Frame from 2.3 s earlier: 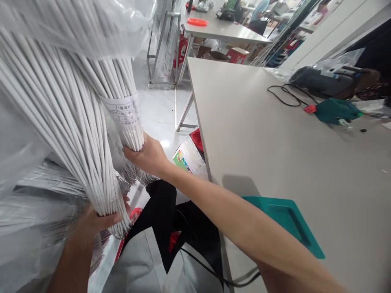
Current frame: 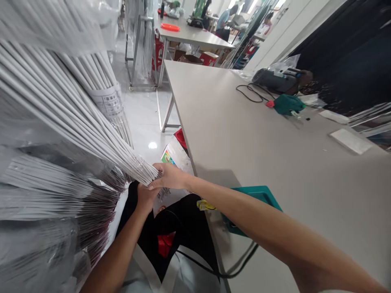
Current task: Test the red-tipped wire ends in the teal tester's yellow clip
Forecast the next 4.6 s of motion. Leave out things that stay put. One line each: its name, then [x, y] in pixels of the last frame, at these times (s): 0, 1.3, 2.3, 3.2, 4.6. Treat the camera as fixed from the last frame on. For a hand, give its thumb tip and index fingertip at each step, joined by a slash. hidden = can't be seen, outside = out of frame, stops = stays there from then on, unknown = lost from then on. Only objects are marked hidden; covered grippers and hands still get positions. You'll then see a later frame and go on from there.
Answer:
bunch of red-tipped white wires: [136, 165] [135, 170] [146, 155] [142, 174] [135, 214]
right hand: [150, 188]/[152, 177] [151, 186]/[150, 183] [175, 166]/[174, 163] [169, 190]/[165, 184] [151, 174]/[149, 185]

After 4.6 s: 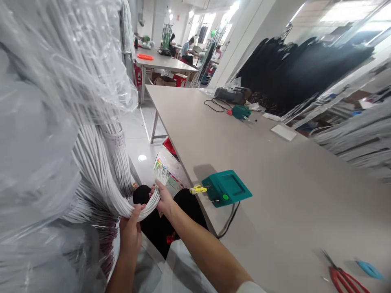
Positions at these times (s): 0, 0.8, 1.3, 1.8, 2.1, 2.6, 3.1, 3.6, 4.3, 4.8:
bunch of red-tipped white wires: [145, 210] [190, 181] [176, 168] [193, 173] [191, 170] [187, 168] [191, 174] [180, 166] [176, 165] [173, 169]
left hand: [140, 205]/[139, 205] [201, 198]/[201, 191] [191, 186]/[188, 185] [200, 197]/[197, 195] [202, 193]/[199, 189] [198, 189]/[195, 187] [202, 192]/[199, 190] [191, 181]/[187, 181] [191, 177]/[190, 178] [189, 180]/[185, 180]
right hand: [152, 178]/[152, 187] [171, 202]/[168, 193] [201, 192]/[194, 184] [198, 183]/[194, 189] [199, 183]/[197, 183] [201, 182]/[198, 185] [196, 188]/[192, 186] [198, 183]/[194, 187] [191, 190]/[187, 193] [187, 190]/[182, 193]

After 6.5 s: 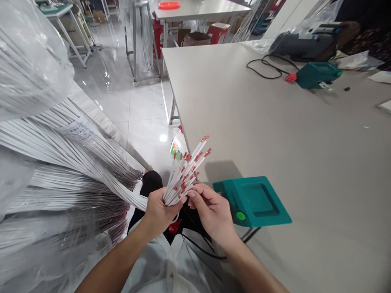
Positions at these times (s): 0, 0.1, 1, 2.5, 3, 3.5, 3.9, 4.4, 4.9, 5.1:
bunch of red-tipped white wires: [181, 179] [178, 179] [171, 184] [147, 178] [146, 179] [149, 179] [156, 180] [150, 176] [160, 181] [154, 180]
left hand: [184, 197]/[184, 198] [184, 197]/[183, 198] [182, 200]/[182, 199] [175, 198]/[175, 199] [174, 197]/[173, 197] [173, 195]/[173, 196] [176, 201]/[175, 203] [174, 193]/[172, 194] [179, 203]/[179, 203] [177, 198]/[177, 197]
right hand: [190, 191]/[185, 193] [189, 191]/[184, 192] [192, 193]/[188, 199] [181, 193]/[180, 195] [184, 192]/[176, 195] [199, 188]/[191, 190] [186, 198]/[188, 205] [196, 200]/[189, 197] [185, 199]/[179, 203] [187, 204]/[184, 208]

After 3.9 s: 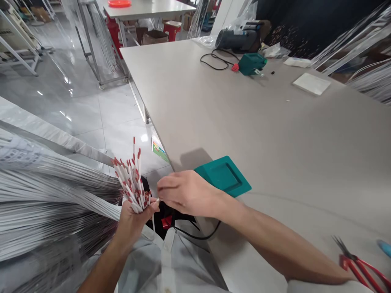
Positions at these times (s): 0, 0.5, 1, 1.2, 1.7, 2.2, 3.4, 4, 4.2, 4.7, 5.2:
bunch of red-tipped white wires: [133, 187] [125, 185] [137, 187] [130, 188] [133, 189] [130, 205] [146, 175] [154, 172] [158, 173] [156, 175] [141, 175]
yellow tester clip: [186, 182] [186, 182] [186, 182] [186, 182] [186, 182] [186, 182] [180, 187] [177, 182] [178, 182] [178, 182] [174, 182]
left hand: [156, 202]/[156, 204] [152, 195]/[152, 197] [159, 203]/[160, 204] [156, 199]/[157, 198] [158, 200]/[158, 199] [157, 211]/[154, 207] [165, 192]/[160, 180] [171, 189]/[167, 179] [173, 190]/[169, 179] [170, 190]/[166, 180] [163, 191]/[159, 188]
right hand: [163, 198]/[166, 203] [171, 196]/[165, 195] [163, 198]/[158, 203] [166, 202]/[165, 207] [164, 198]/[157, 199] [165, 207]/[168, 209] [192, 184]/[184, 180] [186, 181]/[189, 180] [186, 180]/[188, 180] [184, 189]/[182, 174] [181, 185]/[172, 181]

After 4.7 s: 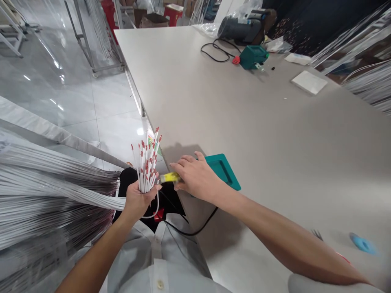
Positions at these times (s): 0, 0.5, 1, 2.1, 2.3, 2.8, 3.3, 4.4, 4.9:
bunch of red-tipped white wires: [147, 169] [130, 170] [125, 177] [131, 177] [124, 181] [65, 168] [103, 168] [129, 169] [118, 170]
left hand: [161, 185]/[157, 175] [153, 186]/[149, 183] [148, 200]/[148, 203] [151, 200]/[148, 190] [144, 201]/[140, 199] [106, 186]/[105, 199] [127, 189]/[126, 195] [145, 189]/[143, 189] [139, 187]/[139, 189]
right hand: [175, 184]/[173, 169] [171, 180]/[162, 177] [151, 199]/[149, 196] [142, 195]/[139, 196] [138, 195]/[135, 196] [143, 233]/[141, 233] [144, 205]/[132, 196] [147, 187]/[143, 193] [150, 182]/[148, 190]

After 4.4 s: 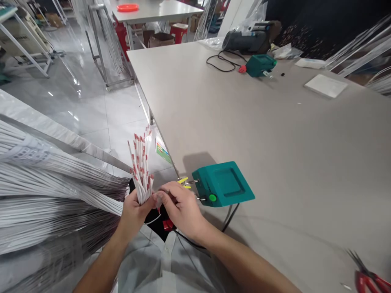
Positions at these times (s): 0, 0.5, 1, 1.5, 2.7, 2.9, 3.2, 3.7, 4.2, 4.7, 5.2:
bunch of red-tipped white wires: [142, 175] [133, 176] [139, 179] [135, 180] [135, 184] [130, 185] [138, 188] [110, 187] [114, 188] [122, 190] [123, 186]
left hand: [157, 195]/[155, 195] [152, 193]/[152, 195] [158, 193]/[158, 190] [154, 194]/[153, 193] [156, 198]/[155, 199] [152, 199]/[152, 200] [158, 208]/[156, 209] [145, 206]/[144, 206] [148, 206]/[147, 206] [151, 204]/[152, 207] [150, 201]/[150, 202]
right hand: [160, 193]/[157, 199] [163, 188]/[161, 196] [159, 197]/[154, 202] [163, 191]/[155, 191] [160, 192]/[155, 197] [163, 192]/[157, 195] [158, 205]/[152, 205] [147, 200]/[146, 203] [148, 199]/[146, 202] [153, 199]/[148, 202] [162, 202]/[160, 207]

